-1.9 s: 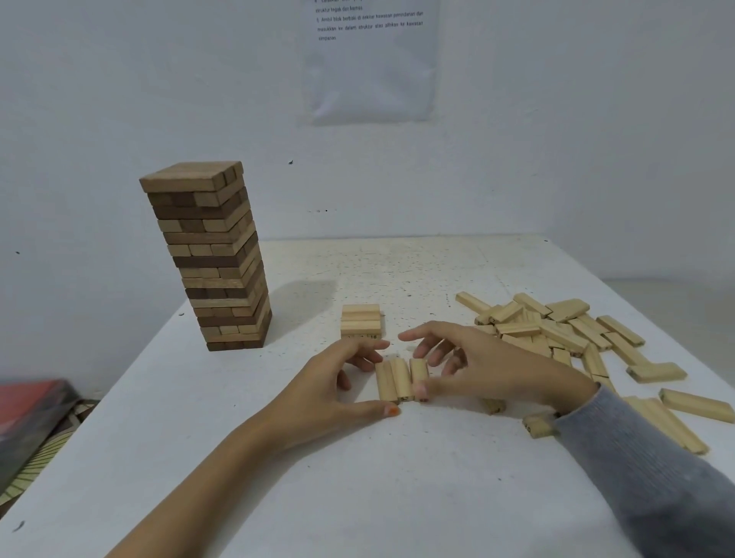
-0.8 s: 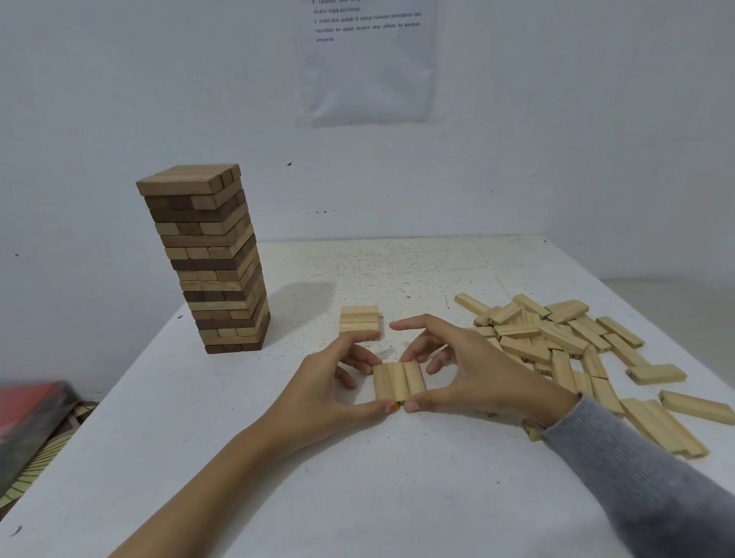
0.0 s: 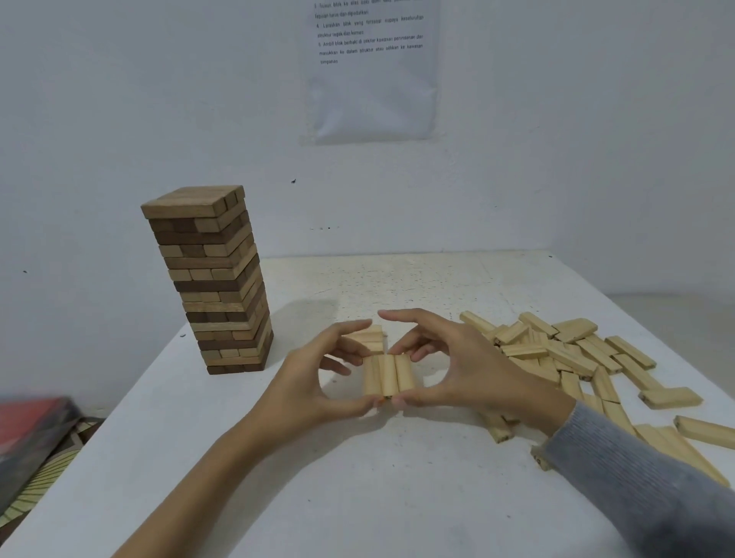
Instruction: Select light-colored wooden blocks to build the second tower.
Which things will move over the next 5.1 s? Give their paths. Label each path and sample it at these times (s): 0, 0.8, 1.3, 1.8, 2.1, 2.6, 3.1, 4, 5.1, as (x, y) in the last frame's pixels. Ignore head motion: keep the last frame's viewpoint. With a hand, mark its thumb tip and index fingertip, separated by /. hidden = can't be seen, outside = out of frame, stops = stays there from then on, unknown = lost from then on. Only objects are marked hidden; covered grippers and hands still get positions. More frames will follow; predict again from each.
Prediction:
row of three light wooden blocks: (388, 375) (363, 331) stops
light wooden block: hidden hidden hidden hidden hidden hidden (606, 416) (606, 416) (617, 405)
left hand: (381, 401)/(373, 324) (354, 343)/(350, 297) (354, 346)/(354, 303) (344, 324)/(361, 305) (356, 339)/(367, 320) (355, 334)/(363, 310) (330, 298)/(366, 307) (351, 302)/(376, 315) (567, 407)/(554, 391)
right hand: (393, 400)/(380, 312) (363, 349)/(360, 321) (361, 350)/(359, 326) (368, 351)/(360, 303) (366, 353)/(358, 309) (363, 355)/(359, 301) (380, 313)/(391, 298) (381, 303)/(392, 294) (597, 429)/(594, 388)

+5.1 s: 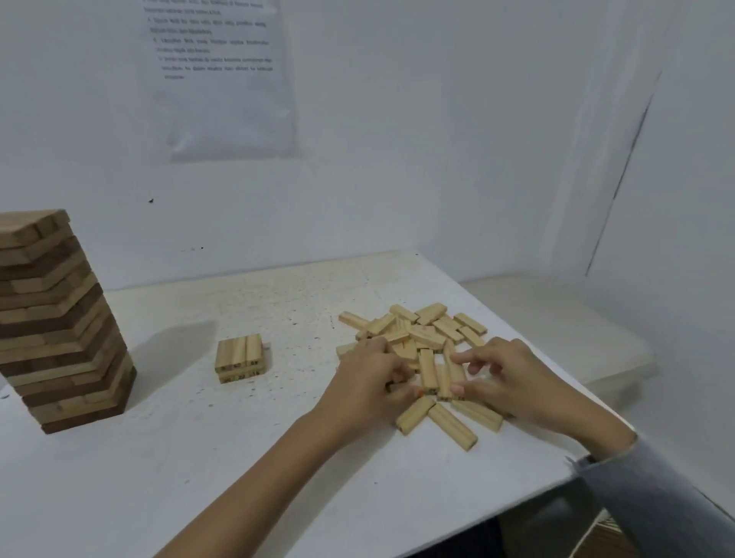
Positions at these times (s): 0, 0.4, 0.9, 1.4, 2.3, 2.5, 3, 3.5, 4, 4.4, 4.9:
light wooden block: (427, 369) (431, 365) (411, 337) (345, 342) (255, 422) (260, 427) (279, 423) stops
light wooden block: (427, 336) (427, 336) (434, 340) (408, 303) (277, 418) (277, 418) (279, 410) stops
light wooden block: (455, 368) (464, 373) (456, 332) (449, 293) (290, 375) (296, 397) (269, 398) (276, 395) (275, 396) (277, 395) (269, 398)
left hand: (422, 379)/(414, 368) (426, 383)/(420, 377) (411, 320)/(418, 311) (345, 333)/(346, 314) (238, 400)/(258, 384) (245, 418)/(257, 389) (277, 431)/(259, 384) (274, 435)/(249, 376) (258, 440)/(250, 376) stops
right hand: (444, 392)/(442, 359) (449, 396)/(456, 357) (440, 335)/(441, 333) (420, 294)/(419, 292) (293, 367)/(270, 375) (285, 381)/(281, 370) (283, 428)/(251, 364) (298, 412)/(325, 399) (308, 405)/(332, 391) (309, 410)/(334, 402) (282, 423)/(269, 400)

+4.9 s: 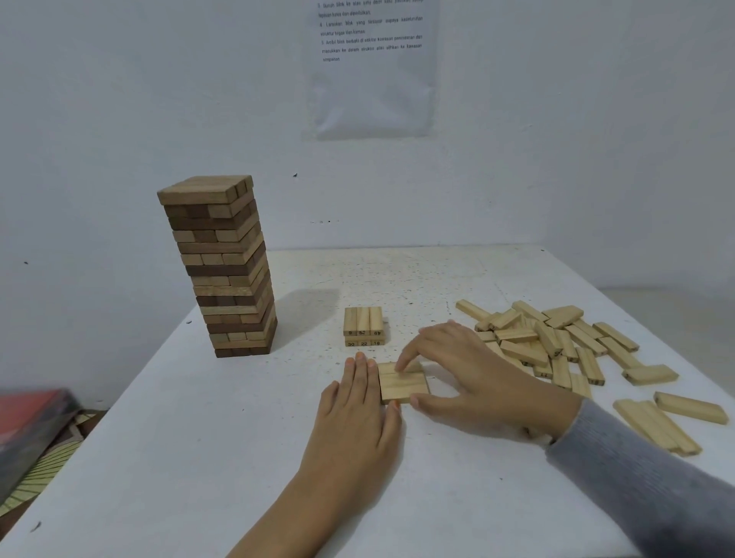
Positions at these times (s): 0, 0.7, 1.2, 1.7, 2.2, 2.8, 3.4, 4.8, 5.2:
light wooden block: (405, 394) (402, 383) (364, 301) (363, 318) stops
light wooden block: (403, 380) (401, 371) (365, 292) (364, 310) stops
light wooden block: (400, 368) (398, 358) (366, 282) (364, 302) stops
light wooden block: (547, 417) (547, 417) (547, 417) (547, 417) (547, 417) (547, 417) (547, 417) (561, 412) (555, 354)
light wooden block: (629, 441) (629, 441) (629, 441) (629, 441) (629, 441) (629, 441) (629, 441) (618, 431) (669, 382)
left hand: (391, 405)/(375, 346) (392, 381)/(378, 340) (340, 299)/(347, 275) (345, 318)/(351, 296) (341, 319)/(343, 298) (343, 324)/(342, 318) (342, 323)/(340, 303) (579, 410)/(585, 398) (543, 348)/(574, 350)
right hand: (406, 394)/(394, 371) (401, 394)/(395, 363) (366, 311)/(359, 291) (362, 328)/(359, 309) (361, 336)/(355, 305) (375, 330)/(389, 295) (375, 329)/(387, 300) (598, 426)/(597, 408) (662, 365)/(657, 352)

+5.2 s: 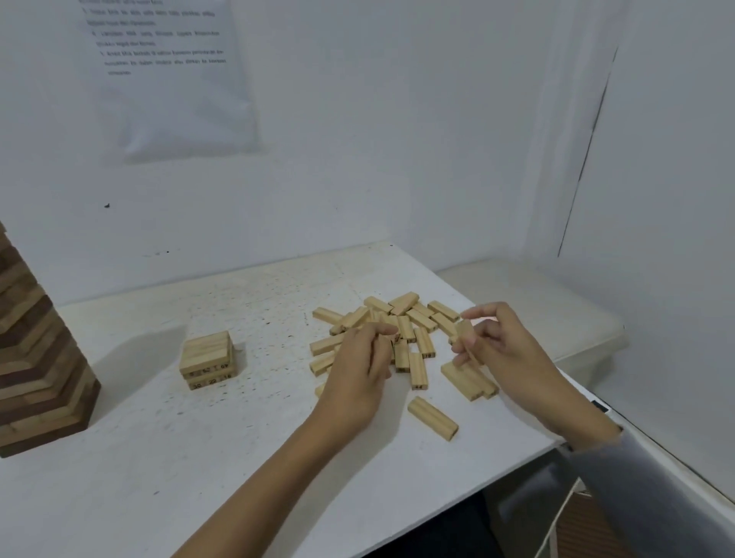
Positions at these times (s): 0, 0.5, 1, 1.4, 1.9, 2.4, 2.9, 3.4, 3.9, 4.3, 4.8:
light wooden block: (387, 342) (365, 320) (295, 350) (232, 409) (234, 421) (238, 420) (237, 418) (238, 419) (237, 419) (234, 419) (194, 355)
light wooden block: (390, 325) (391, 323) (330, 346) (256, 404) (250, 411) (250, 411) (249, 411) (250, 413) (249, 414) (246, 412) (207, 349)
light wooden block: (469, 342) (415, 322) (359, 317) (274, 365) (275, 382) (270, 403) (266, 404) (267, 406) (267, 406) (265, 406) (228, 344)
left hand: (376, 339)/(401, 334) (363, 305)/(372, 294) (295, 327)/(301, 316) (229, 399)/(239, 378) (224, 414)/(231, 382) (241, 441)/(236, 385) (243, 438)/(233, 381) (246, 438)/(235, 383) (249, 441)/(234, 382) (245, 438)/(231, 377) (198, 370)/(191, 323)
right hand: (463, 329)/(458, 319) (386, 323)/(403, 334) (325, 319)/(328, 325) (238, 387)/(238, 379) (264, 370)/(243, 372) (258, 384)/(255, 377) (258, 429)/(235, 374) (258, 432)/(236, 375) (256, 435)/(235, 370) (252, 437)/(234, 368) (214, 370)/(204, 315)

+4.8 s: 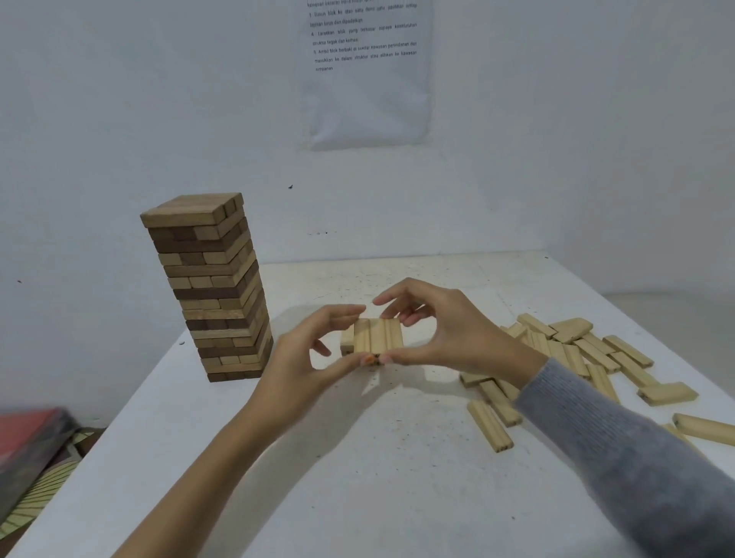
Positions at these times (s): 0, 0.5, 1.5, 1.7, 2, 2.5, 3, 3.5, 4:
light wooden block: (362, 338) (345, 326) stops
light wooden block: (378, 337) (358, 326) stops
light wooden block: (394, 336) (372, 324) stops
left hand: (369, 356)/(365, 308) (348, 335)/(346, 297) (349, 329)/(352, 306) (333, 314)/(342, 294) (345, 331)/(354, 310) (346, 332)/(354, 309) (327, 303)/(352, 301) (344, 310)/(371, 317) (342, 311)/(372, 327)
right hand: (379, 358)/(374, 302) (357, 340)/(355, 316) (387, 298)/(366, 299) (403, 305)/(383, 300) (384, 325)/(380, 301) (377, 329)/(379, 300) (387, 310)/(387, 303) (375, 306)/(373, 312) (371, 303)/(372, 310)

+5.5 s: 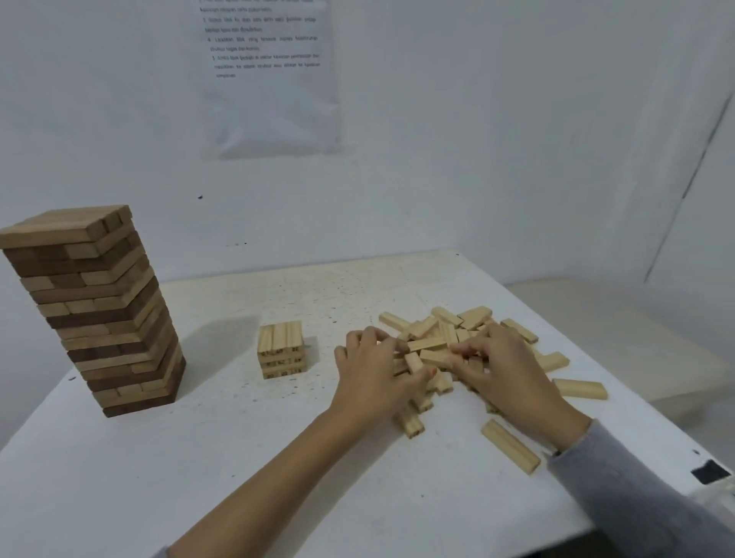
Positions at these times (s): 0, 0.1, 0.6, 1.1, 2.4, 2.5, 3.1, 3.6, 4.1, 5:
light wooden block: (415, 366) (417, 366) (425, 330) (439, 320) (303, 419) (303, 417) (312, 422) (323, 424) stops
light wooden block: hidden hidden (470, 340) (470, 339) (328, 411) (327, 410) (328, 411) (323, 410) stops
light wooden block: (439, 359) (442, 358) (504, 311) hidden hidden hidden (340, 402) (319, 398) stops
left hand: (431, 360)/(411, 340) (439, 369)/(413, 346) (431, 319)/(435, 311) (441, 308)/(441, 296) (299, 404)/(308, 386) (297, 402)/(308, 385) (311, 415)/(312, 384) (315, 427)/(298, 373) (312, 425)/(294, 377) (306, 436)/(292, 379)
right hand: (444, 360)/(449, 349) (443, 362)/(449, 353) (515, 306)/(497, 298) (459, 339)/(459, 327) (313, 406)/(322, 381) (325, 373)/(326, 373) (326, 404)/(327, 371) (332, 422)/(316, 359) (351, 408)/(369, 404) (332, 410)/(319, 367)

